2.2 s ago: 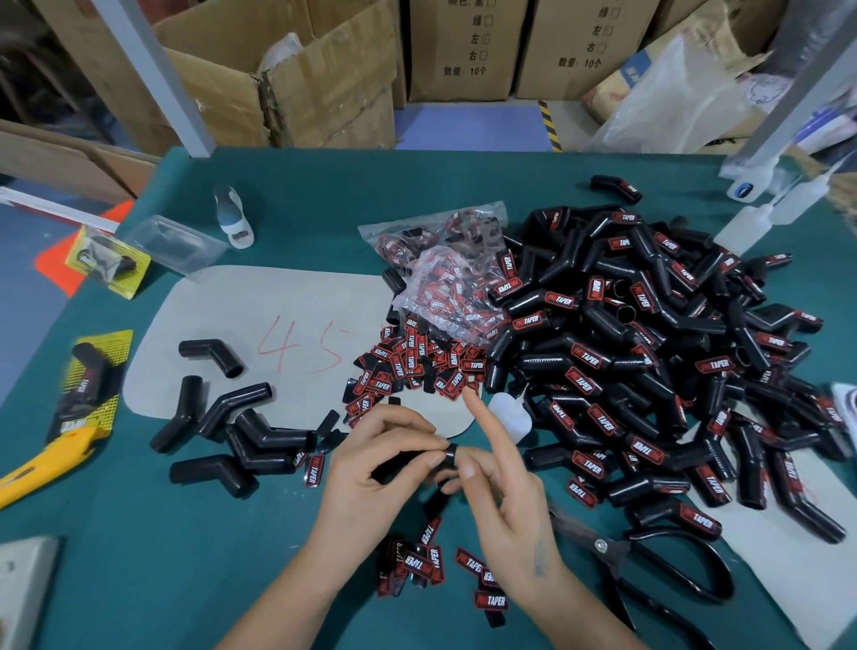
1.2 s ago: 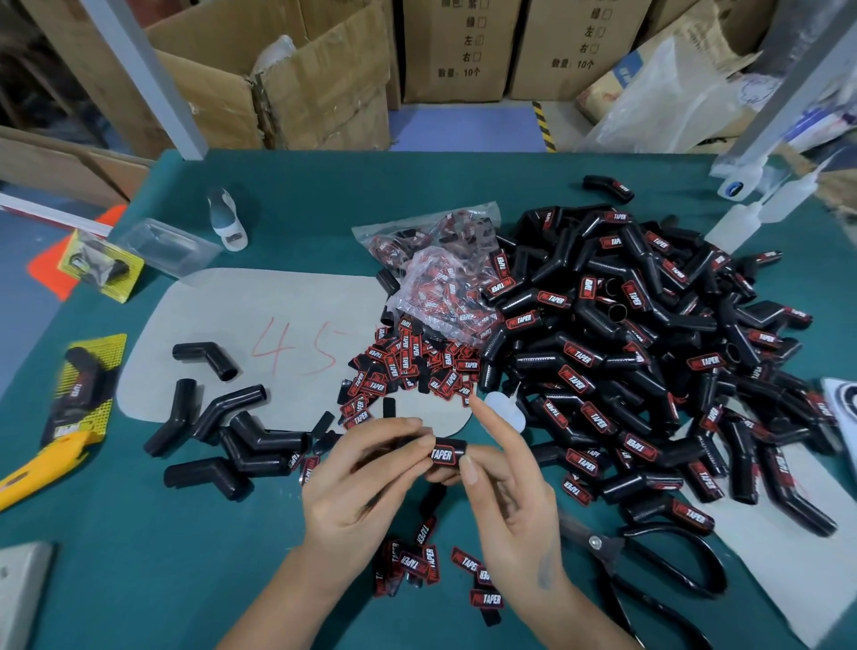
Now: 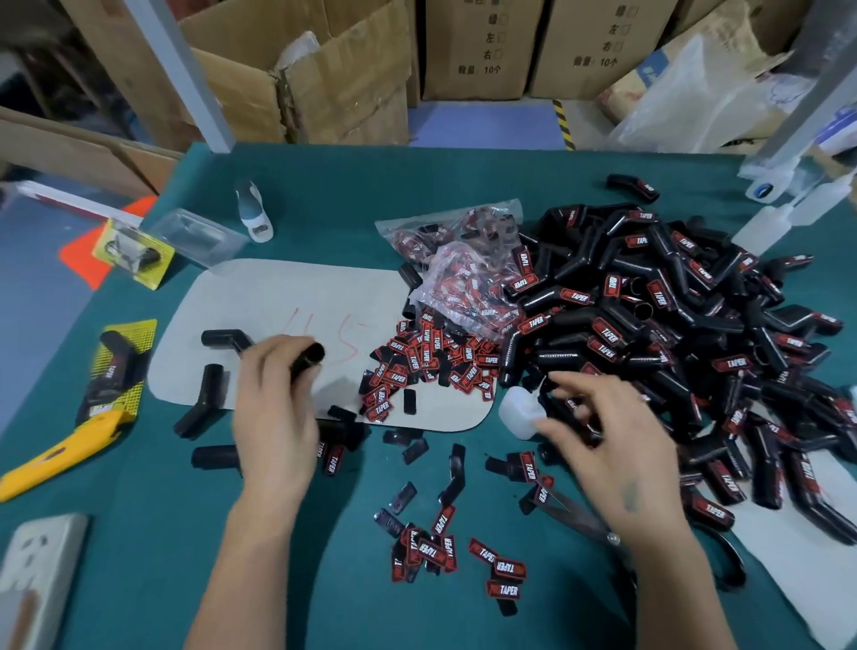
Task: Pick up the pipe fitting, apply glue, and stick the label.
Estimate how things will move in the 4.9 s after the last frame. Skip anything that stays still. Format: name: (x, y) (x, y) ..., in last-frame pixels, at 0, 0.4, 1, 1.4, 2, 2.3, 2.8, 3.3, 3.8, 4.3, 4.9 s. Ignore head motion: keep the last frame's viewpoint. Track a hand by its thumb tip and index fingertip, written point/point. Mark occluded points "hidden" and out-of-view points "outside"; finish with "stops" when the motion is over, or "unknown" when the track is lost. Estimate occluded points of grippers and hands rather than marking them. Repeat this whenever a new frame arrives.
plain black elbow pipe fitting: (301, 362) (425, 413) (405, 403) (419, 397) (385, 382) (373, 382) (417, 398) (461, 467) (468, 481) (471, 488) (474, 490)
white glue squeeze bottle: (522, 411) (523, 405) (552, 399) (571, 406) (544, 405) (527, 410) (496, 417) (504, 487) (501, 504) (507, 514) (509, 518)
black-handled scissors: (616, 541) (616, 541) (616, 541) (616, 541) (616, 541) (616, 541) (616, 541) (616, 541) (701, 609) (700, 585) (673, 566)
left hand: (303, 364)/(306, 339) (421, 404)/(428, 363) (406, 398)/(400, 356) (428, 415)/(411, 349) (395, 399)/(405, 384) (388, 398)/(398, 385) (439, 425)/(443, 392) (492, 470)/(505, 453) (497, 477)/(511, 464) (503, 487)/(518, 475) (506, 488)/(520, 474)
right hand: (532, 418)/(547, 379) (519, 419)/(523, 398) (547, 410)/(541, 382) (570, 403)/(569, 384) (542, 409)/(528, 392) (526, 412)/(512, 396) (488, 423)/(502, 408) (629, 544)/(616, 493) (659, 638)/(645, 552) (572, 532)/(581, 515) (566, 526)/(573, 508)

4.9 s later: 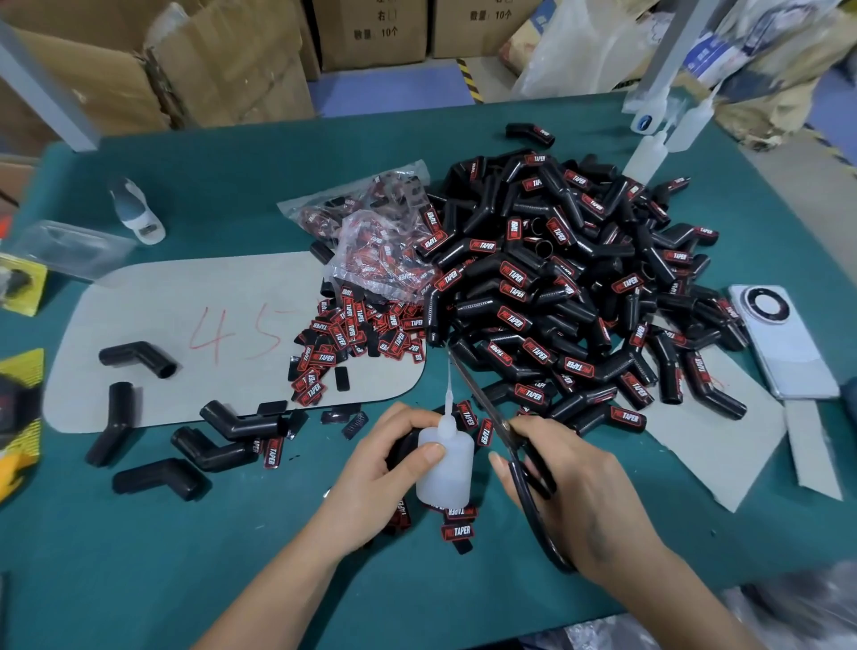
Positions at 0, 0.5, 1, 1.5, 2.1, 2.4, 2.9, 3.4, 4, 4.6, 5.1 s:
plain black elbow pipe fitting: (403, 446) (403, 447) (406, 448) (405, 449) (410, 452) (409, 453) (408, 451) (407, 451) (369, 424) (339, 407) (326, 367)
white glue squeeze bottle: (446, 465) (446, 466) (448, 468) (448, 468) (453, 474) (452, 474) (450, 473) (449, 471) (414, 424) (389, 393) (475, 342)
black-handled scissors: (521, 456) (518, 454) (521, 455) (550, 462) (535, 462) (537, 463) (532, 461) (537, 450) (575, 492) (540, 436) (540, 436)
left hand: (439, 438)/(451, 423) (437, 439)/(452, 427) (442, 439)/(453, 426) (442, 439)/(453, 430) (446, 448)/(458, 437) (447, 450)/(460, 438) (444, 448)/(459, 436) (443, 446)/(457, 435) (398, 412)/(406, 393) (368, 394)/(367, 382) (323, 380)/(305, 335)
right hand: (496, 459)/(502, 443) (501, 460)/(508, 443) (506, 460)/(515, 444) (536, 457)/(543, 446) (514, 462)/(528, 446) (515, 463)/(528, 444) (513, 461)/(524, 443) (524, 448)/(535, 442) (586, 557)/(575, 485) (390, 424)/(394, 374) (476, 345)/(465, 324)

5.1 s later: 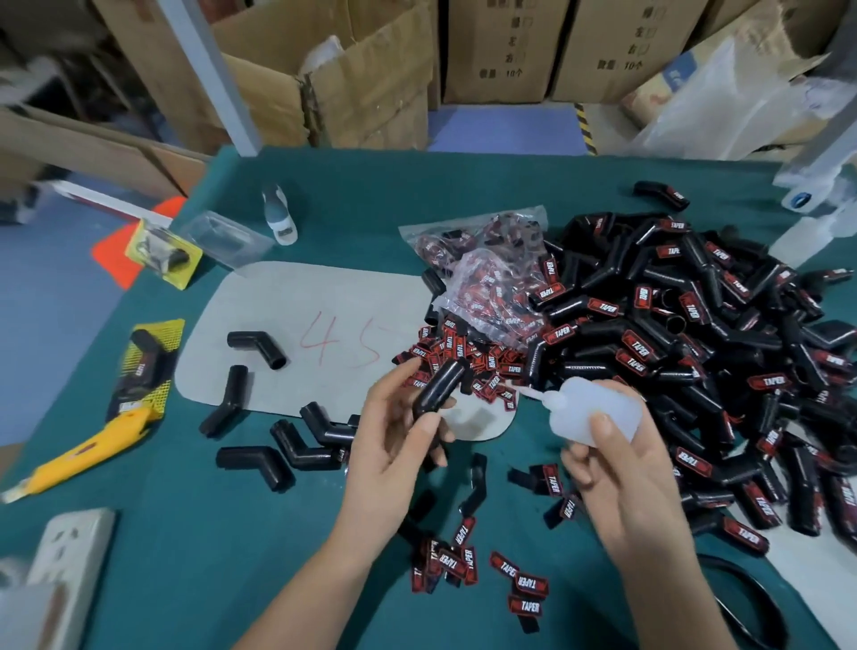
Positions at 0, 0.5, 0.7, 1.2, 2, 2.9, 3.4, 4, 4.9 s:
plain black elbow pipe fitting: (431, 399) (430, 413) (430, 412) (432, 414) (427, 389) (448, 417) stops
white glue squeeze bottle: (591, 411) (606, 451) (602, 451) (607, 447) (600, 437) (617, 445) (621, 446) (621, 441) (625, 447)
left hand: (426, 411)/(417, 363) (431, 414)/(443, 386) (434, 418)/(441, 384) (431, 417)/(446, 389) (412, 412)/(434, 393) (441, 423)/(450, 386) (436, 430)/(451, 392) (441, 423)/(450, 387) (444, 427)/(450, 390)
right hand: (593, 415)/(582, 389) (602, 452)/(605, 422) (599, 452)/(603, 424) (603, 444)/(602, 420) (601, 426)/(584, 420) (615, 442)/(613, 422) (618, 437)/(616, 422) (615, 434)/(618, 403) (620, 443)/(633, 418)

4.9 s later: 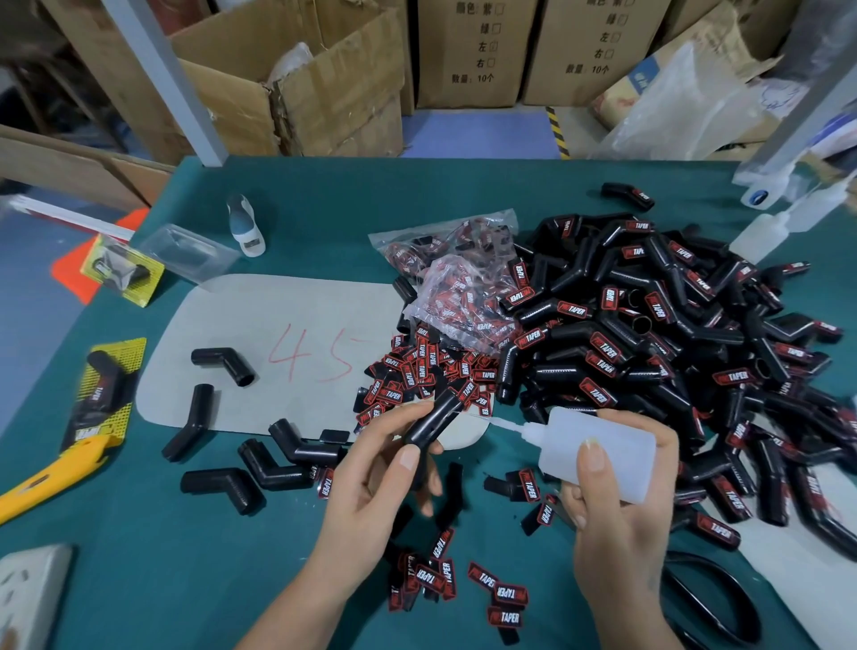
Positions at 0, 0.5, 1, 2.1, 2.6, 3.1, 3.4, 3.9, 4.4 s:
right hand: (588, 450)/(600, 424) (587, 453)/(607, 428) (584, 452)/(606, 423) (575, 463)/(598, 432) (577, 460)/(597, 429) (590, 456)/(612, 425) stops

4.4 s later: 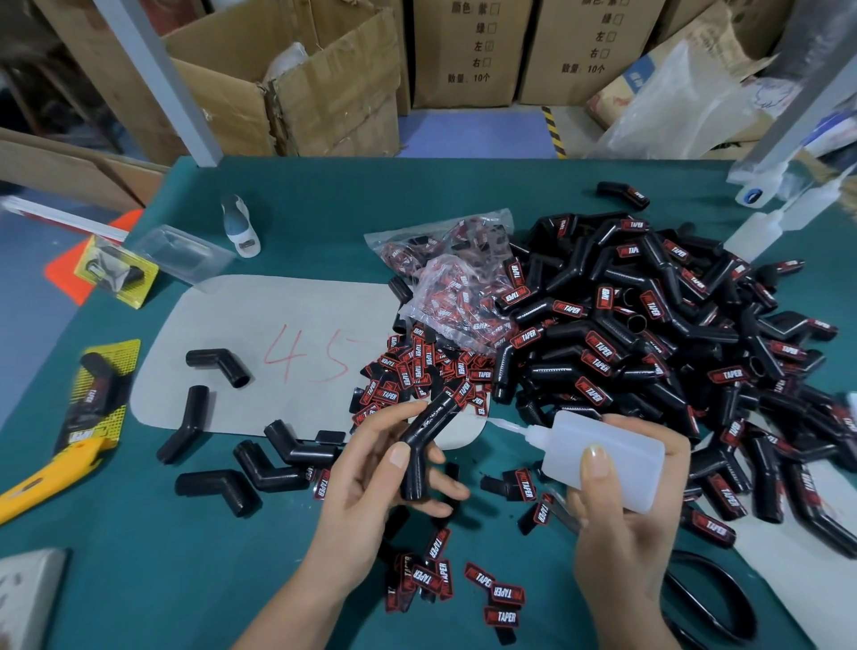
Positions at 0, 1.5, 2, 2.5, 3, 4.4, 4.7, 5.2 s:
white glue squeeze bottle: (600, 460) (589, 464) (587, 465) (585, 464) (585, 466) (586, 469) stops
right hand: (588, 457)/(610, 426) (579, 463)/(604, 433) (576, 462)/(602, 432) (575, 463)/(599, 431) (576, 465)/(599, 434) (575, 468)/(600, 433) (578, 467)/(602, 432) (574, 473)/(596, 439)

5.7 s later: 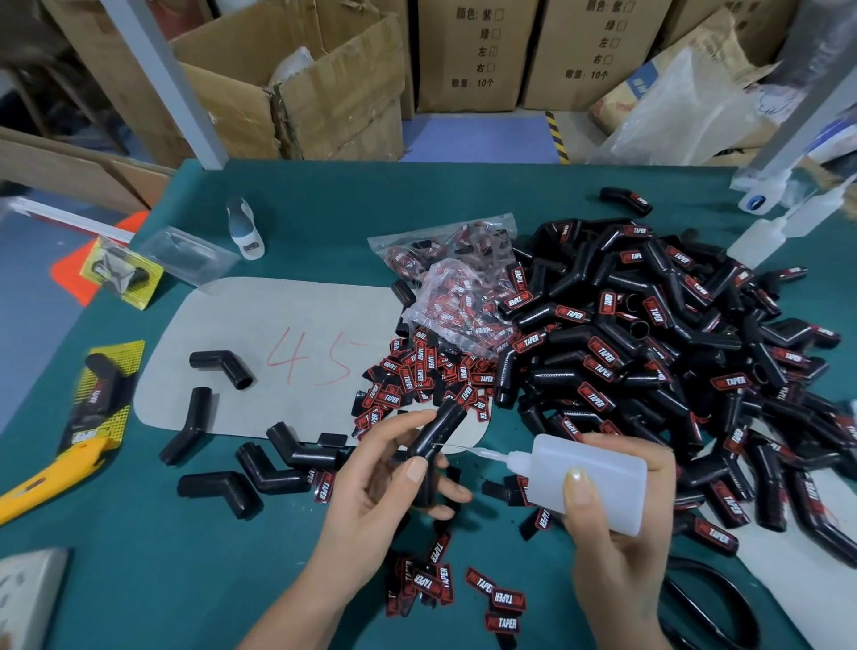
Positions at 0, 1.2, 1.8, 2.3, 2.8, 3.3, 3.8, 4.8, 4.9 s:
white glue squeeze bottle: (583, 481) (586, 478) (584, 481) (583, 479) (605, 472) (608, 471) (596, 474) stops
right hand: (573, 478)/(597, 441) (578, 473)/(601, 439) (574, 478)/(597, 444) (577, 476)/(599, 440) (597, 465)/(617, 438) (601, 460)/(621, 436) (586, 473)/(609, 441) (594, 468)/(616, 439) (593, 471)/(616, 440)

